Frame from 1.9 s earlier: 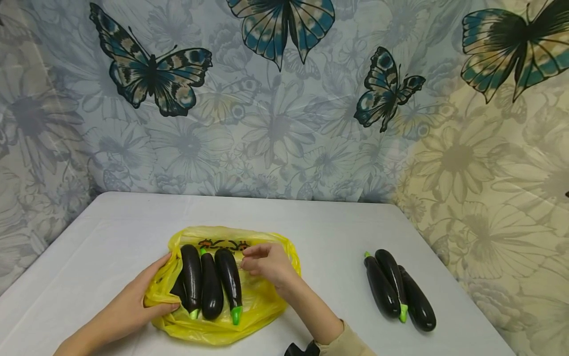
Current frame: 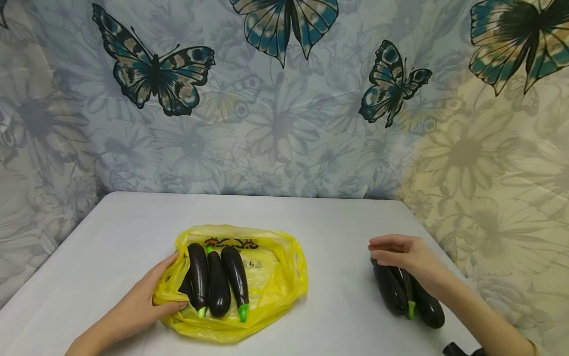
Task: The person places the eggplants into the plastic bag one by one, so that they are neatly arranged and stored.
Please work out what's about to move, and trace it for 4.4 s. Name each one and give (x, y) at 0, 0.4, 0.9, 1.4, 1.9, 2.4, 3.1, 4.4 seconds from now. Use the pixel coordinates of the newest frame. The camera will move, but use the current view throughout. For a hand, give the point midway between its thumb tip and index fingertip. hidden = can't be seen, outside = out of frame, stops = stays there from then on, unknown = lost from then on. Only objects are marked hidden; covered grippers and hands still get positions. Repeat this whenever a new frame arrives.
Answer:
dark purple eggplant with green stem: (389, 288) (389, 288) (389, 288) (389, 288) (382, 284) (375, 285) (375, 285) (363, 270)
right hand: (379, 249) (404, 256) (399, 260) (395, 263) (388, 271) (383, 275) (384, 275) (373, 261)

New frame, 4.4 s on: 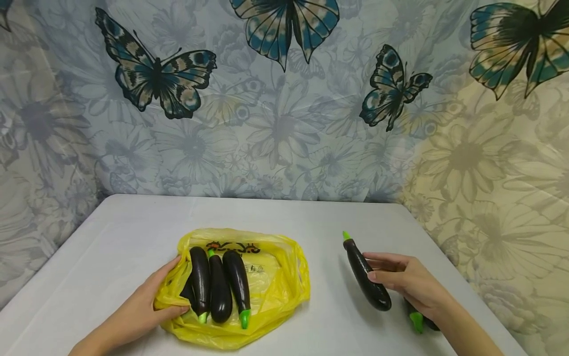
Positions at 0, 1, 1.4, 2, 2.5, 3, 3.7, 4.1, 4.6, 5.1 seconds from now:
dark purple eggplant with green stem: (365, 275) (308, 283) (291, 286) (280, 284) (278, 288) (268, 282) (258, 288) (258, 286) stops
right hand: (375, 265) (318, 273) (300, 275) (288, 274) (285, 276) (275, 272) (264, 283) (263, 285) (266, 285) (266, 282)

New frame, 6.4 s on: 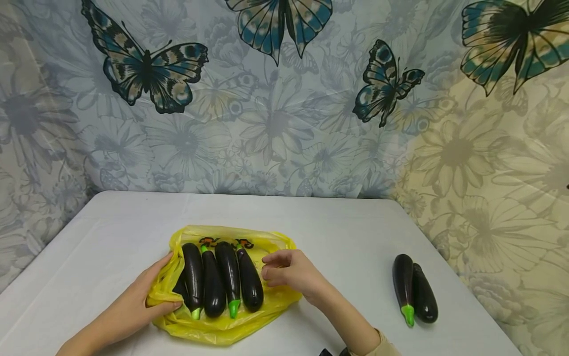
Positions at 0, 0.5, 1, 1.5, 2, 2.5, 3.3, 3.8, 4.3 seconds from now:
dark purple eggplant with green stem: (404, 284) (404, 284) (404, 284) (404, 284) (404, 284) (399, 279) (390, 279) (374, 277) (371, 277)
right hand: (269, 269) (279, 257) (280, 256) (345, 250) (406, 255) (413, 259) (405, 263) (385, 264) (382, 264)

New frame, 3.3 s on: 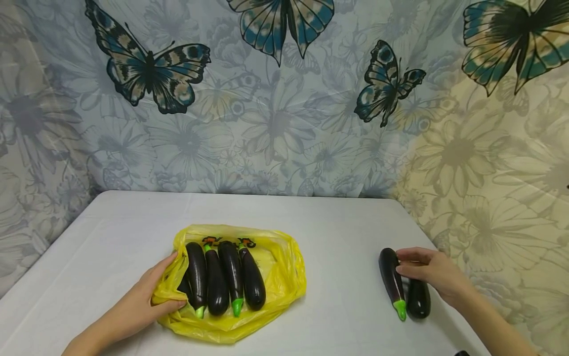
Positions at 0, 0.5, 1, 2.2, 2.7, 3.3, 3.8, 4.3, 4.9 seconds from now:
dark purple eggplant with green stem: (392, 278) (376, 276) (374, 276) (374, 270) (367, 266) (353, 268) (339, 271) (323, 269) (289, 272)
right hand: (406, 262) (386, 263) (384, 264) (386, 256) (379, 254) (365, 255) (352, 257) (337, 256) (305, 259)

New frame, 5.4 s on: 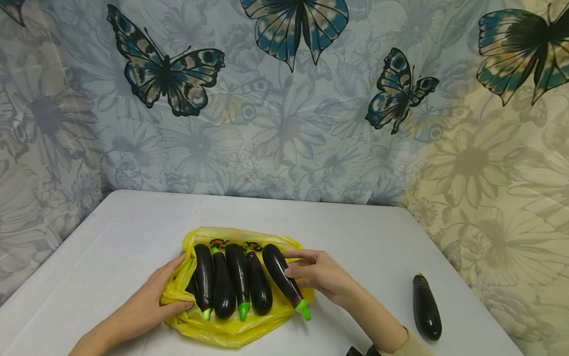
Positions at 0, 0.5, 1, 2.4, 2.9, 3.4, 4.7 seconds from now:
dark purple eggplant with green stem: (283, 277) (279, 275) (277, 273) (272, 270) (269, 267) (270, 268) (265, 271)
right hand: (292, 264) (286, 264) (286, 264) (285, 266) (284, 266) (284, 267) (281, 275)

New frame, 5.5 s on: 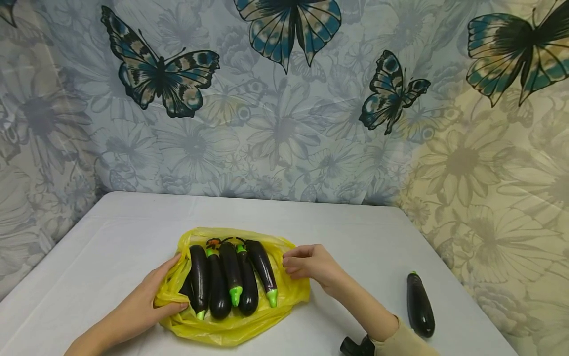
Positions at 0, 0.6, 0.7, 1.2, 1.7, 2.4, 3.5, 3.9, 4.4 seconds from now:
right hand: (291, 262) (339, 254) (346, 255) (371, 259) (398, 261) (435, 268) (426, 279) (426, 282) (421, 283)

